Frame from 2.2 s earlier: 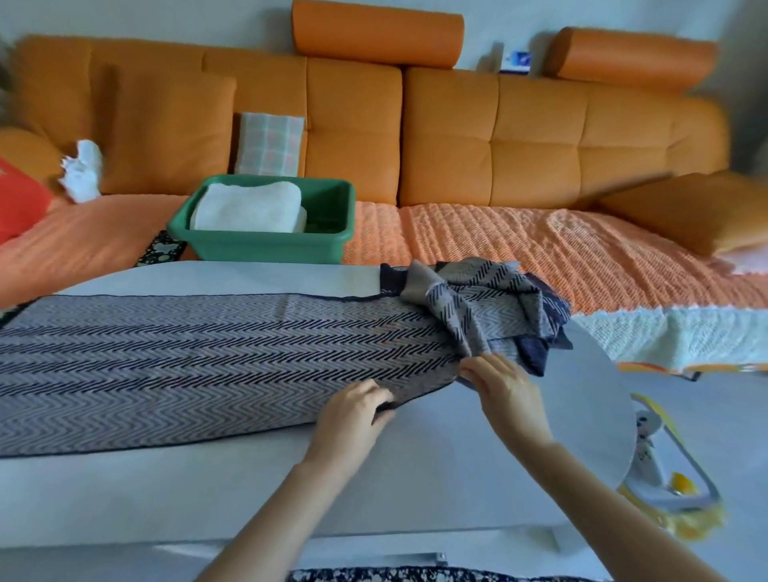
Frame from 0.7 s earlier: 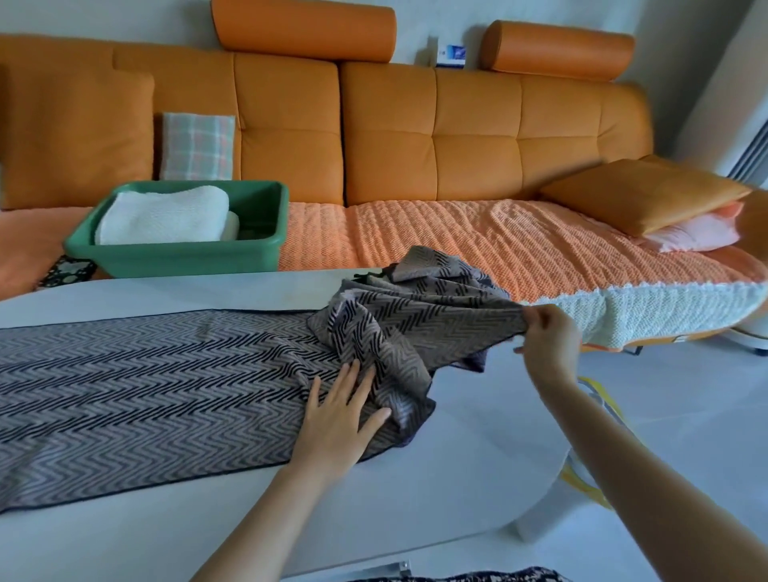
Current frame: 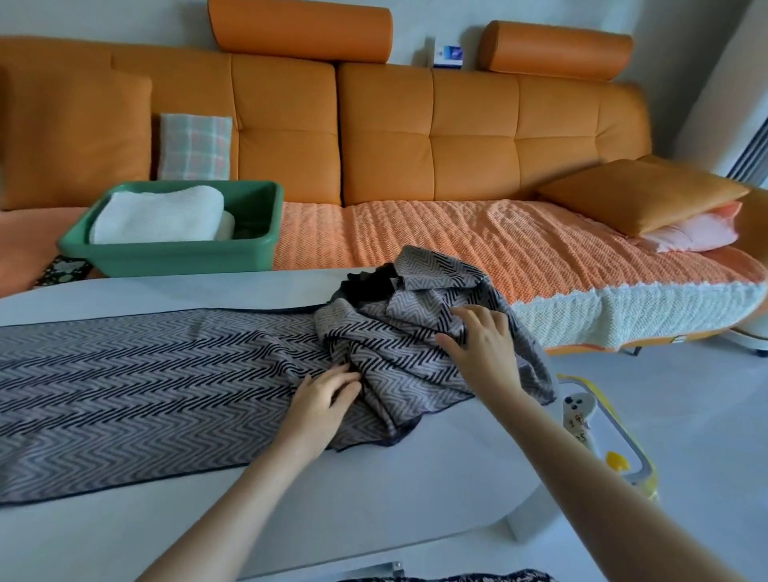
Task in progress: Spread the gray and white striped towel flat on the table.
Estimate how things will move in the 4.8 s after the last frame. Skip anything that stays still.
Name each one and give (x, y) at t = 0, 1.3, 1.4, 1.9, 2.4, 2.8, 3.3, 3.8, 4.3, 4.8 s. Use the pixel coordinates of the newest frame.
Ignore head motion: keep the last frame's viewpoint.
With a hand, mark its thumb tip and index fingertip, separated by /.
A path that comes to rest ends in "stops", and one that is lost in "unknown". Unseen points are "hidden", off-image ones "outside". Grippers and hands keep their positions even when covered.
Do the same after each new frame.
gray and navy herringbone striped towel: (288, 372) (306, 367) (306, 363) (309, 365) (313, 367) (317, 370) (319, 368) (317, 369) (318, 371) (321, 365)
left hand: (361, 374)/(363, 366) (297, 367)/(288, 335) (297, 367)/(288, 336) (314, 375)/(293, 335) (314, 374)/(295, 338) (314, 373)/(295, 337) (314, 374)/(293, 337) (314, 376)/(294, 337) (314, 375)/(294, 337) (319, 366)/(297, 334)
right hand: (438, 332)/(455, 306) (360, 296)/(369, 294) (384, 272)/(382, 273) (391, 307)/(397, 294) (517, 393)/(510, 387) (455, 382)/(455, 354) (451, 283)/(458, 287) (430, 263)/(419, 245) (408, 284)/(420, 281) (384, 302)/(385, 267)

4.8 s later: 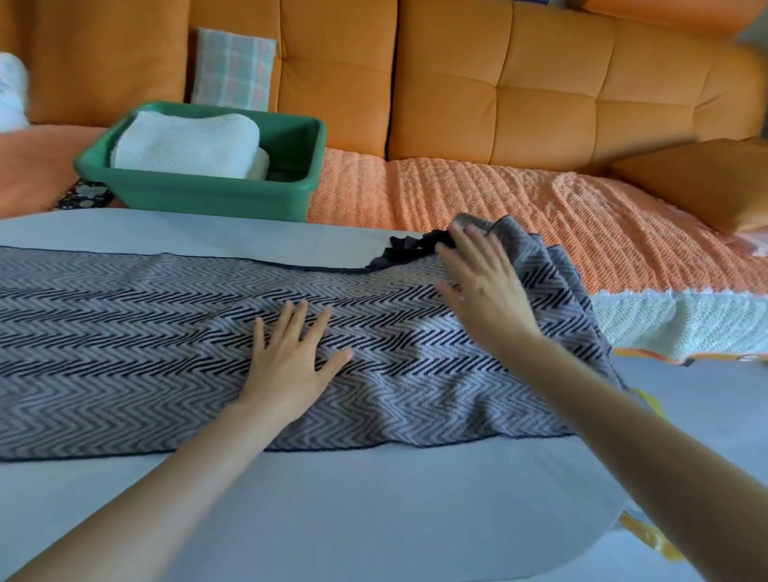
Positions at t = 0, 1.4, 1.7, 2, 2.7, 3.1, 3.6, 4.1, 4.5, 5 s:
gray and navy herringbone striped towel: (354, 342) (300, 352) (303, 354) (309, 352) (322, 361) (312, 357) (305, 351) (279, 359) (255, 360) (144, 370)
left hand: (353, 345)/(329, 301) (373, 281)/(376, 275) (412, 345)/(416, 300) (449, 394)/(444, 347) (453, 324)/(433, 292) (427, 291)/(428, 295) (288, 239)/(288, 241) (401, 394)/(373, 343) (368, 370)/(357, 364) (281, 375)/(280, 382)
right hand: (438, 278)/(443, 236) (439, 302)/(436, 295) (489, 297)/(505, 268) (509, 292)/(518, 291) (412, 402)/(410, 397) (515, 343)/(529, 311) (469, 212)/(464, 219) (455, 297)/(447, 286) (372, 332)/(376, 320) (280, 175)/(258, 176)

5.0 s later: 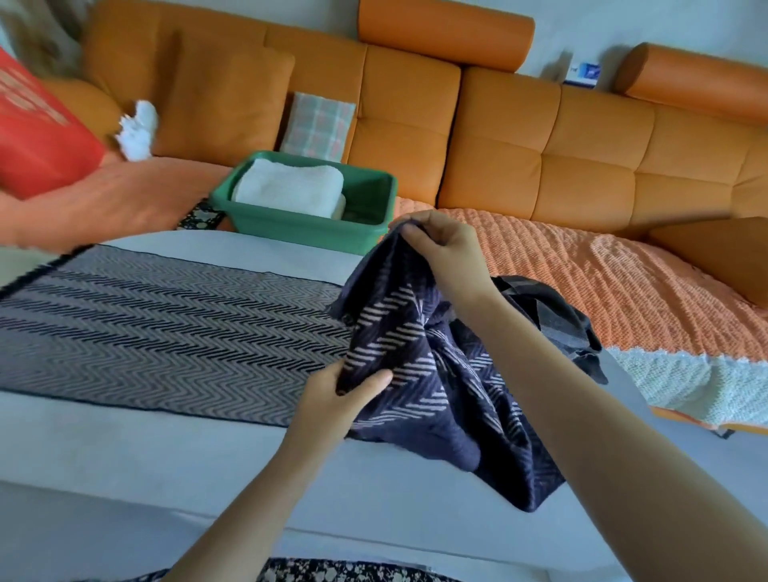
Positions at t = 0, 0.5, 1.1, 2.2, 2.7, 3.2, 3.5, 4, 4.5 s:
gray and navy herringbone striped towel: (300, 354) (284, 364) (249, 359) (115, 323) (133, 337) (148, 333) (189, 335) (203, 338) (199, 317)
left hand: (387, 372)/(384, 378) (197, 392)/(186, 374) (165, 395)/(171, 398) outside outside outside (60, 309)/(45, 281) (65, 312)/(46, 285) (44, 317)/(35, 295)
right hand: (404, 230)/(395, 231) (284, 307)/(296, 296) (253, 308)/(262, 308) (86, 210)/(97, 205) (104, 237)/(116, 240) (126, 233)/(139, 231) (190, 269)/(207, 271) (220, 255)/(235, 256) (96, 401)/(122, 379)

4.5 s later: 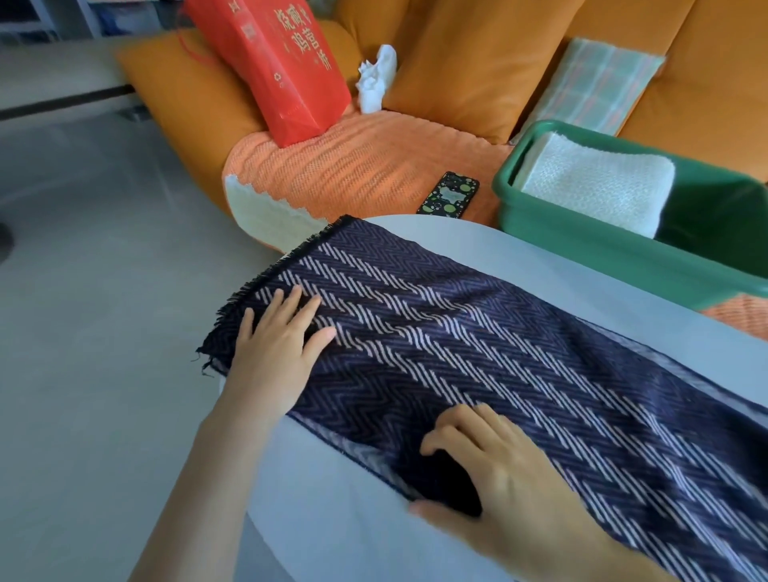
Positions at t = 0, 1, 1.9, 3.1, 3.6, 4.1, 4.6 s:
gray and navy herringbone striped towel: (528, 396) (538, 423) (559, 442) (606, 453) (637, 482) (659, 494) (637, 486)
left hand: (330, 322)/(318, 285) (313, 326)/(311, 286) (487, 386)/(473, 332) (573, 461)/(559, 402) (577, 480)/(572, 402) (648, 505)/(627, 437) (704, 564)/(661, 484)
right hand: (408, 501)/(426, 462) (455, 558)/(436, 460) (610, 399)/(605, 365) (650, 580)/(638, 525) outside outside outside

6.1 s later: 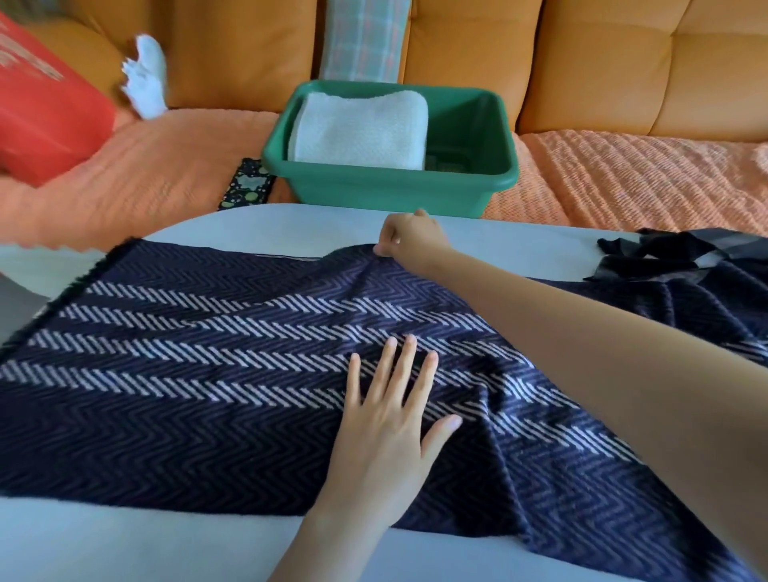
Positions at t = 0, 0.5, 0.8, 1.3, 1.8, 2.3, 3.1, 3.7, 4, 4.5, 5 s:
gray and navy herringbone striped towel: (408, 390) (390, 390) (404, 391) (428, 390) (431, 387) (435, 389) (437, 387) (446, 391) (442, 394) (451, 392) (445, 382)
left hand: (455, 412)/(427, 358) (438, 396)/(405, 358) (434, 400)/(403, 355) (463, 418)/(442, 377) (466, 421)/(445, 372) (467, 426)/(446, 374) (501, 452)/(490, 394) (500, 448)/(487, 392) (542, 467)/(522, 411) (546, 467)/(522, 410) (562, 449)/(528, 405)
right hand: (375, 242)/(385, 241) (383, 275)/(386, 246) (473, 339)/(466, 298) (602, 439)/(622, 445) (618, 427)/(623, 426) (636, 380)/(611, 366) (583, 321)/(588, 284) (717, 517)/(672, 431) (750, 567)/(706, 518) outside/(741, 514) (634, 294)/(643, 283)

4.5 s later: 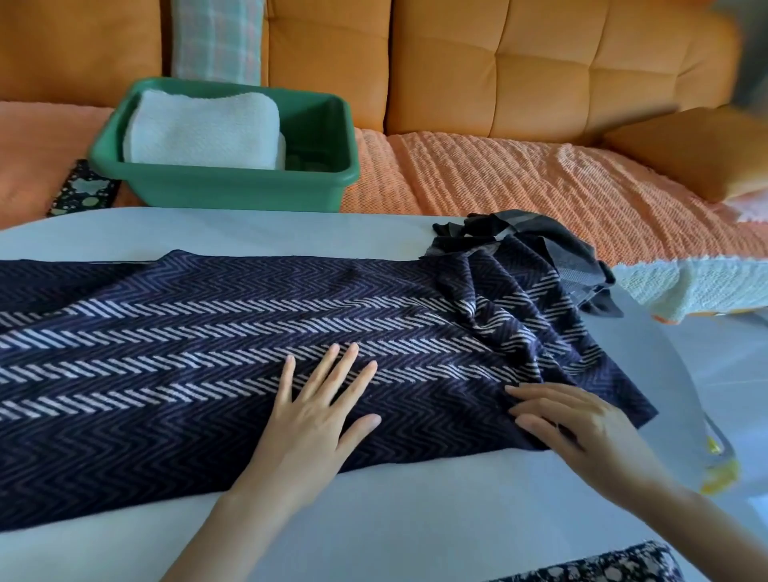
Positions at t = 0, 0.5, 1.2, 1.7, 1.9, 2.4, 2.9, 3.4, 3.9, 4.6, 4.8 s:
gray and navy herringbone striped towel: (294, 366) (302, 361) (293, 369) (236, 375) (238, 379) (205, 375) (194, 374) (179, 368) (196, 375) (201, 374) (204, 375)
left hand: (374, 411)/(364, 372) (386, 394)/(371, 367) (333, 359)/(307, 330) (190, 333)/(155, 297) (179, 331)/(148, 295) outside outside (29, 258)/(28, 231) outside (26, 273)/(12, 248) outside
right hand: (519, 414)/(506, 414) (451, 266)/(460, 257) (298, 280)/(302, 253) (194, 364)/(188, 313) (241, 282)/(248, 248) (142, 307)/(155, 264) stops

